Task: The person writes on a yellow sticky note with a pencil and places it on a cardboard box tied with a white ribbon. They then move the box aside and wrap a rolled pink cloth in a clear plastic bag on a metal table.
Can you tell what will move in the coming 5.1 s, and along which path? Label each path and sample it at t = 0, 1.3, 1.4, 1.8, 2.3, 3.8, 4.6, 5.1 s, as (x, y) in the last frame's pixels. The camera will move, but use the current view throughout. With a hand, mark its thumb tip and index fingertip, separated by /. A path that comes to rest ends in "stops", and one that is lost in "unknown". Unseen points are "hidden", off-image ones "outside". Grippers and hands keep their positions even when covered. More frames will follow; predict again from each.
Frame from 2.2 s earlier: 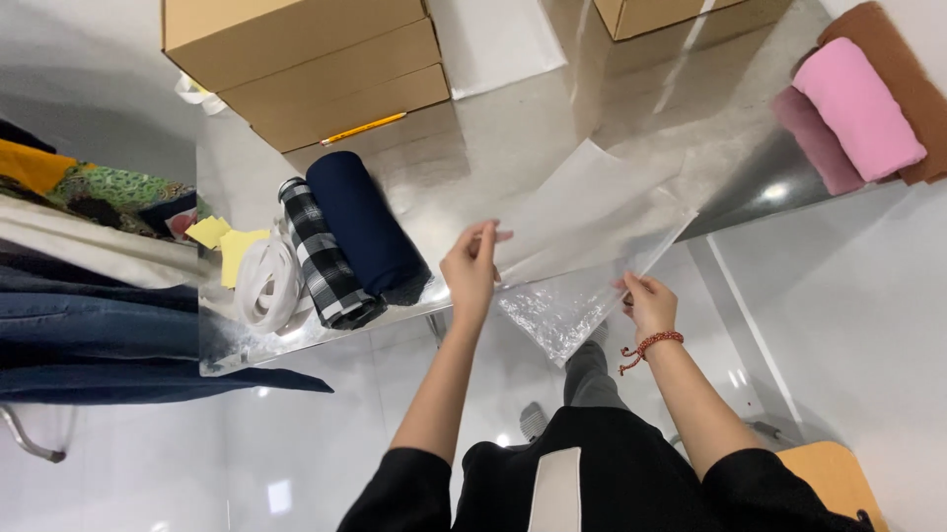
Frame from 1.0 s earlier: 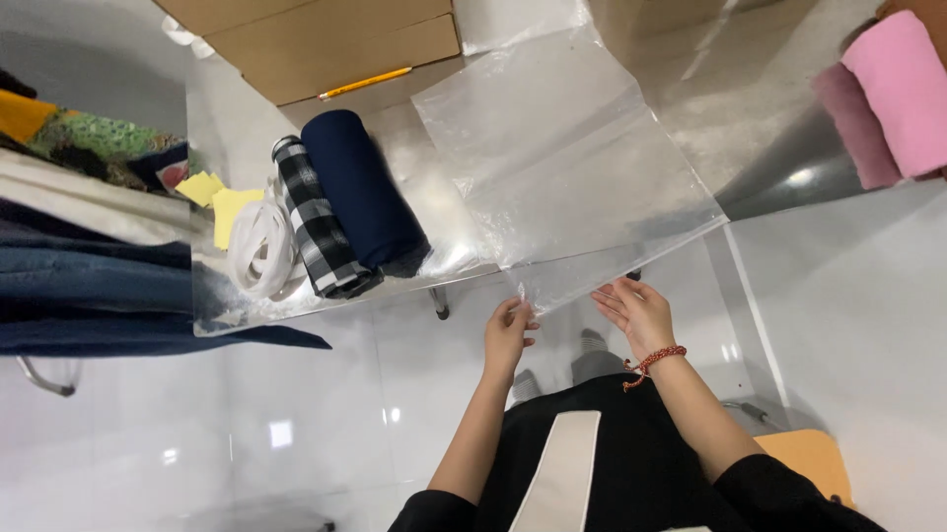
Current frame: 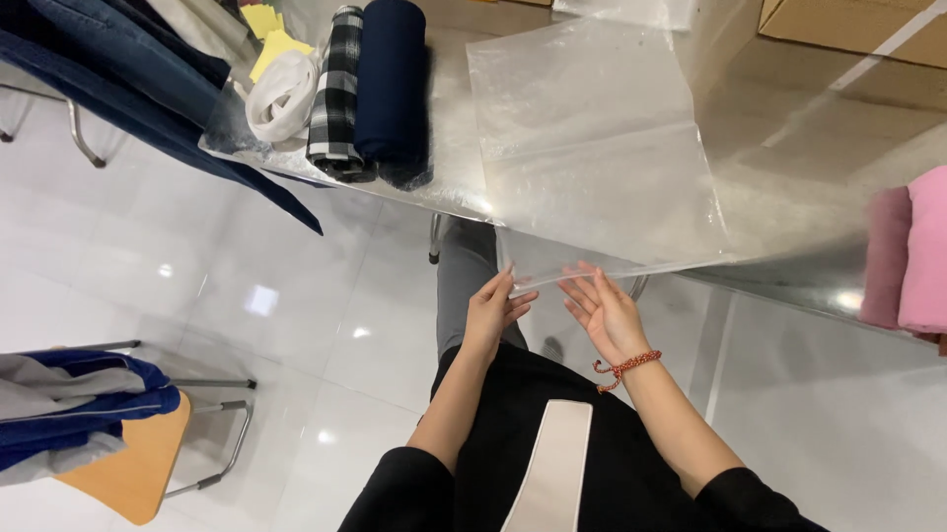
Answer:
clear plastic bag: (592, 155) (581, 132) (583, 131) (593, 131) (636, 132) (629, 135) (636, 126) (630, 128)
rolled pink cloth: (928, 251) (928, 251) (928, 251) (928, 251) (928, 251) (924, 235) (862, 243) (667, 237)
left hand: (511, 274)/(510, 266) (568, 196)/(581, 152) (575, 191)/(588, 148) (562, 177)/(573, 130) (564, 183)/(582, 134) (579, 218)/(593, 190) (594, 202)/(633, 172) (607, 214)/(662, 171)
right hand: (597, 269)/(579, 263) (573, 206)/(572, 180) (590, 203)/(587, 174) (563, 157)/(578, 132) (582, 153)/(597, 114) (876, 246)/(928, 267) (819, 279)/(844, 274) (680, 253)/(684, 259)

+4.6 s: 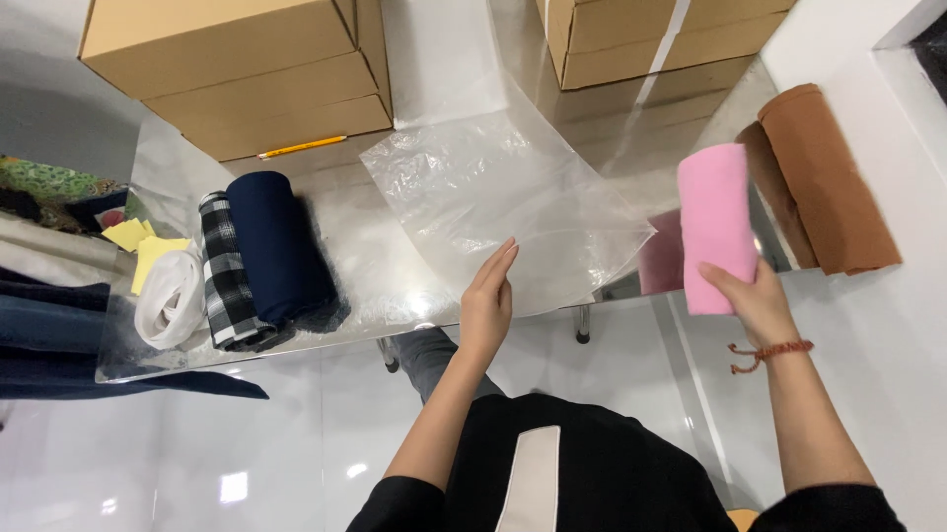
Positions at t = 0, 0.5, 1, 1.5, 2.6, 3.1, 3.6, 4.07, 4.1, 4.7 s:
clear plastic bag: (500, 210) (495, 215) (488, 225) (502, 223) (490, 229) (479, 229) (467, 223) (464, 219) (463, 218) (479, 227)
rolled pink cloth: (716, 228) (568, 288) (471, 200) (478, 211) (461, 214) (436, 190) (430, 170) (416, 138) stops
left hand: (497, 283)/(516, 248) (513, 290)/(537, 240) (490, 356)/(508, 300) (469, 318)/(449, 321) (459, 334)/(456, 345) (438, 324)/(444, 341) (421, 291)/(425, 303) stops
right hand: (702, 269)/(720, 254) (588, 294)/(596, 295) (457, 246)/(481, 202) (502, 243)/(486, 228) (457, 282)/(452, 244) (441, 251)/(423, 216) (427, 231)/(418, 203) (404, 194)/(393, 164) (401, 194)/(394, 163) (466, 204)/(474, 173)

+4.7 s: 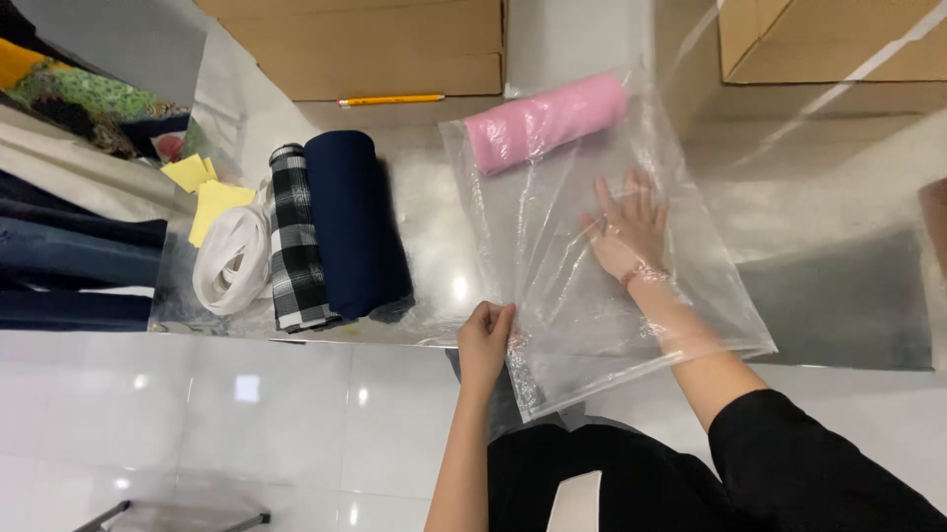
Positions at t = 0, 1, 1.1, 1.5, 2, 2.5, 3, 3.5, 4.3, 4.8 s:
clear plastic bag: (592, 244) (605, 263) (608, 264) (582, 298) (569, 267) (570, 269) (570, 267) (568, 255) (585, 246) (584, 236)
rolled pink cloth: (545, 123) (561, 148) (561, 144) (559, 160) stops
left hand: (510, 309)/(508, 323) (503, 319)/(507, 330) (508, 323)/(509, 333) (473, 365)/(470, 379) (527, 241)/(518, 221) (522, 246)/(517, 221) (520, 247)/(510, 215) (518, 241)/(504, 210) (533, 230)/(501, 201) (527, 217)/(497, 187)
right hand: (582, 214)/(598, 176) (756, 364)/(741, 384) (766, 346)/(747, 364) (664, 272)/(657, 261) (570, 212)/(566, 193) (582, 230)/(574, 216) (571, 239)/(569, 206) (518, 247)/(516, 219) (621, 213)/(618, 186) (603, 211)/(619, 174)

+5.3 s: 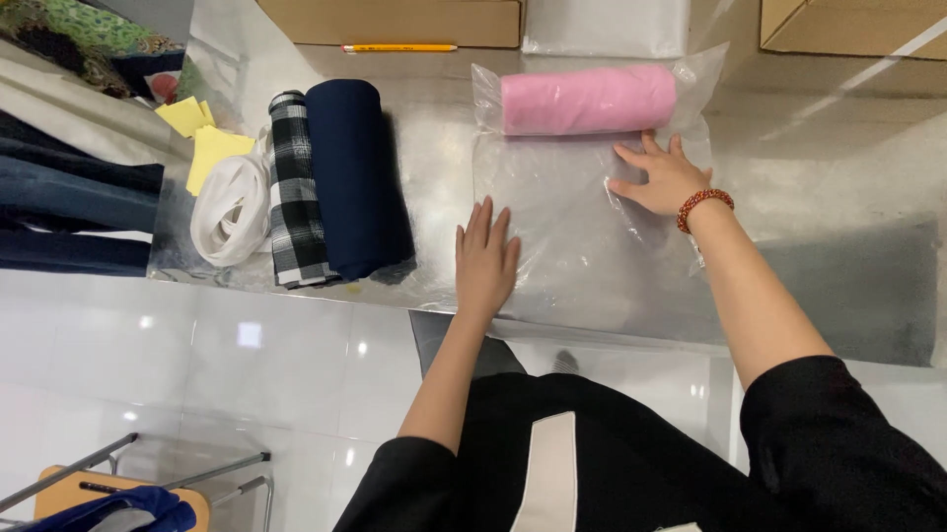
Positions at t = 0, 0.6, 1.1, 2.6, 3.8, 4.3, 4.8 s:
clear plastic bag: (595, 204) (595, 210) (595, 228) (596, 195) (585, 193) (600, 201) (604, 206)
left hand: (517, 240)/(507, 212) (529, 349)/(516, 340) (536, 358)/(540, 366) (567, 179)/(546, 144) (517, 185)/(492, 154) (502, 228)/(472, 198) (500, 276)/(487, 275)
right hand: (607, 181)/(614, 150) (609, 203)/(613, 149) (603, 211)/(614, 157) (611, 181)/(624, 149) (648, 180)/(672, 154) (522, 292)/(522, 256) (705, 311)/(746, 280)

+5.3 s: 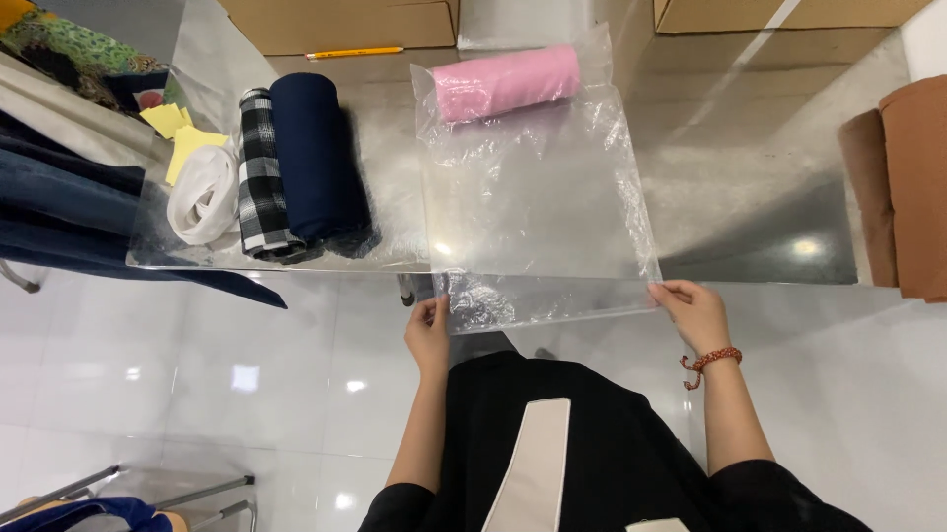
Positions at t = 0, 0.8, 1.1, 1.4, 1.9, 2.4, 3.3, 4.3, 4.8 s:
left hand: (445, 296)/(443, 303) (443, 319)/(443, 323) (451, 315)/(456, 321) (501, 312)/(508, 317) (593, 314)/(593, 316) (561, 309)/(558, 317) (405, 242)/(418, 239) (424, 199)/(425, 202) (419, 199)/(421, 200)
right hand: (647, 286)/(655, 286) (644, 303)/(644, 305) (644, 306)/(644, 307) (644, 307)/(644, 309) (635, 311)/(642, 307) (618, 308)/(624, 307) (613, 204)/(634, 188) (621, 168)/(622, 172) (638, 171)/(632, 175)

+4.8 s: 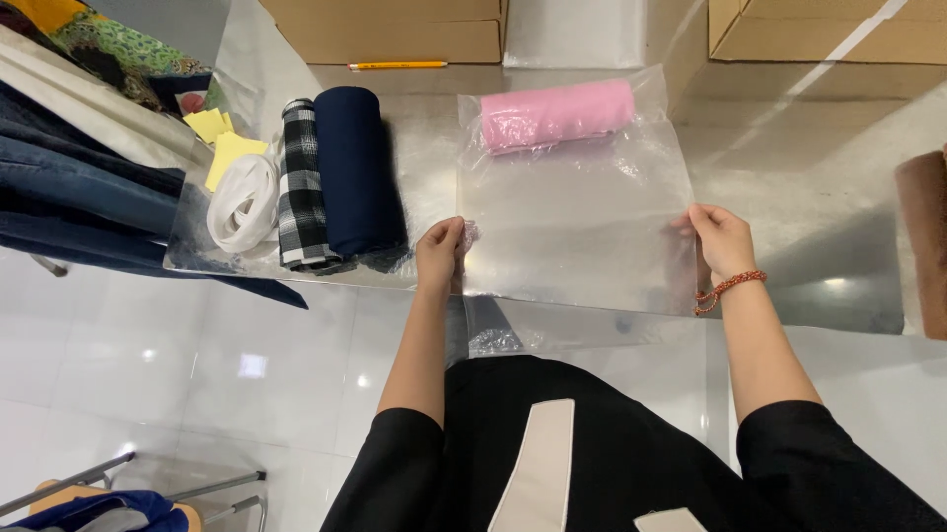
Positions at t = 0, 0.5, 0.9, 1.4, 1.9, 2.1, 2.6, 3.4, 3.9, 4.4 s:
clear plastic bag: (574, 214) (581, 219) (587, 216) (579, 111) (597, 103) (593, 170) (590, 193) (594, 234) stops
rolled pink cloth: (556, 115) (560, 125) (565, 153) (559, 134) (585, 64) (584, 134) (582, 150) (586, 195) stops
left hand: (461, 221)/(462, 221) (462, 227)/(464, 224) (444, 181)/(452, 187) (439, 43)/(444, 58) (455, 86)/(460, 94) (467, 204)/(469, 212) (474, 232)/(472, 245) (478, 277)/(464, 299) (590, 219)/(576, 174) (583, 242)/(576, 196)
right hand: (692, 206)/(685, 209) (707, 209)/(700, 209) (754, 174)/(747, 182) (750, 38)/(739, 44) (772, 95)/(769, 100) (725, 231)/(717, 231) (694, 251)/(693, 257) (712, 301)/(710, 314) (616, 196)/(636, 162) (589, 218)/(617, 180)

